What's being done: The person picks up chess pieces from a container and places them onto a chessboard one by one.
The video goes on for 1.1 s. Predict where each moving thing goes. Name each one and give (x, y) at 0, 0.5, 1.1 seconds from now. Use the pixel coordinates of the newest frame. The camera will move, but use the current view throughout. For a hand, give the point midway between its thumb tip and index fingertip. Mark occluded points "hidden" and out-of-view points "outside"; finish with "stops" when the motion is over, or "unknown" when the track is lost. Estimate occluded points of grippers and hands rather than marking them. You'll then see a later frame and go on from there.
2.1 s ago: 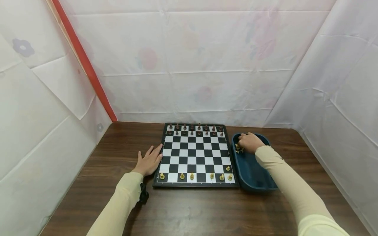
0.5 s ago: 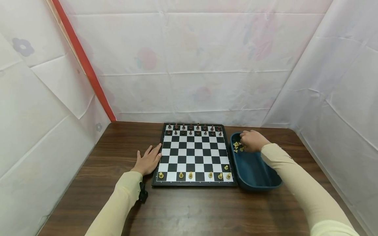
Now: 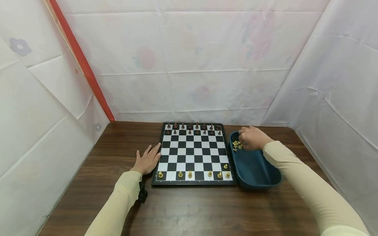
gold chess king: (240, 146) (235, 145) (223, 151)
right hand: (239, 146) (234, 147) (222, 150)

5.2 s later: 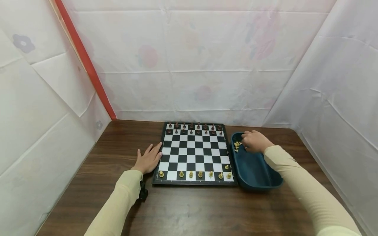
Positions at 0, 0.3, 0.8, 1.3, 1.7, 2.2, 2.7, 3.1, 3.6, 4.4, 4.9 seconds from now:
gold chess pawn: hidden hidden hidden hidden hidden (245, 146) (245, 146) (243, 146) (239, 146) (225, 154) (220, 163)
right hand: (242, 149) (244, 150) (243, 149) (241, 149) (241, 148) (241, 150) (241, 150) (239, 148) (237, 145) (223, 152) (215, 160)

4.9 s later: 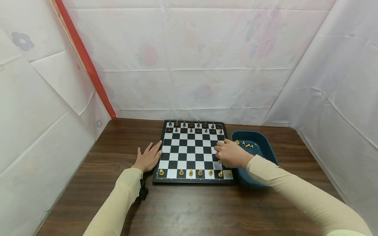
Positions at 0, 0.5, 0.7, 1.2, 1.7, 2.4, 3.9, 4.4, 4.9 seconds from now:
right hand: (215, 159) (212, 163) (211, 163) (216, 157) (234, 143) (235, 146) (232, 149) (234, 149) (237, 146)

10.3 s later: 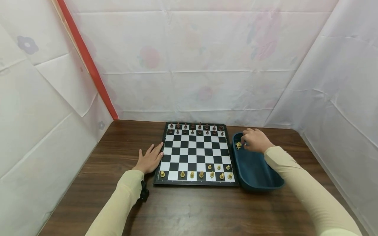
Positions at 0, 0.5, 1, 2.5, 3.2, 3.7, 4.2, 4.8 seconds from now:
small gold chess piece: hidden hidden hidden hidden (239, 150) (242, 147) (240, 144) (231, 145)
right hand: (239, 146) (237, 146) (238, 147) (236, 149) (238, 150) (239, 147) (237, 145) (228, 146)

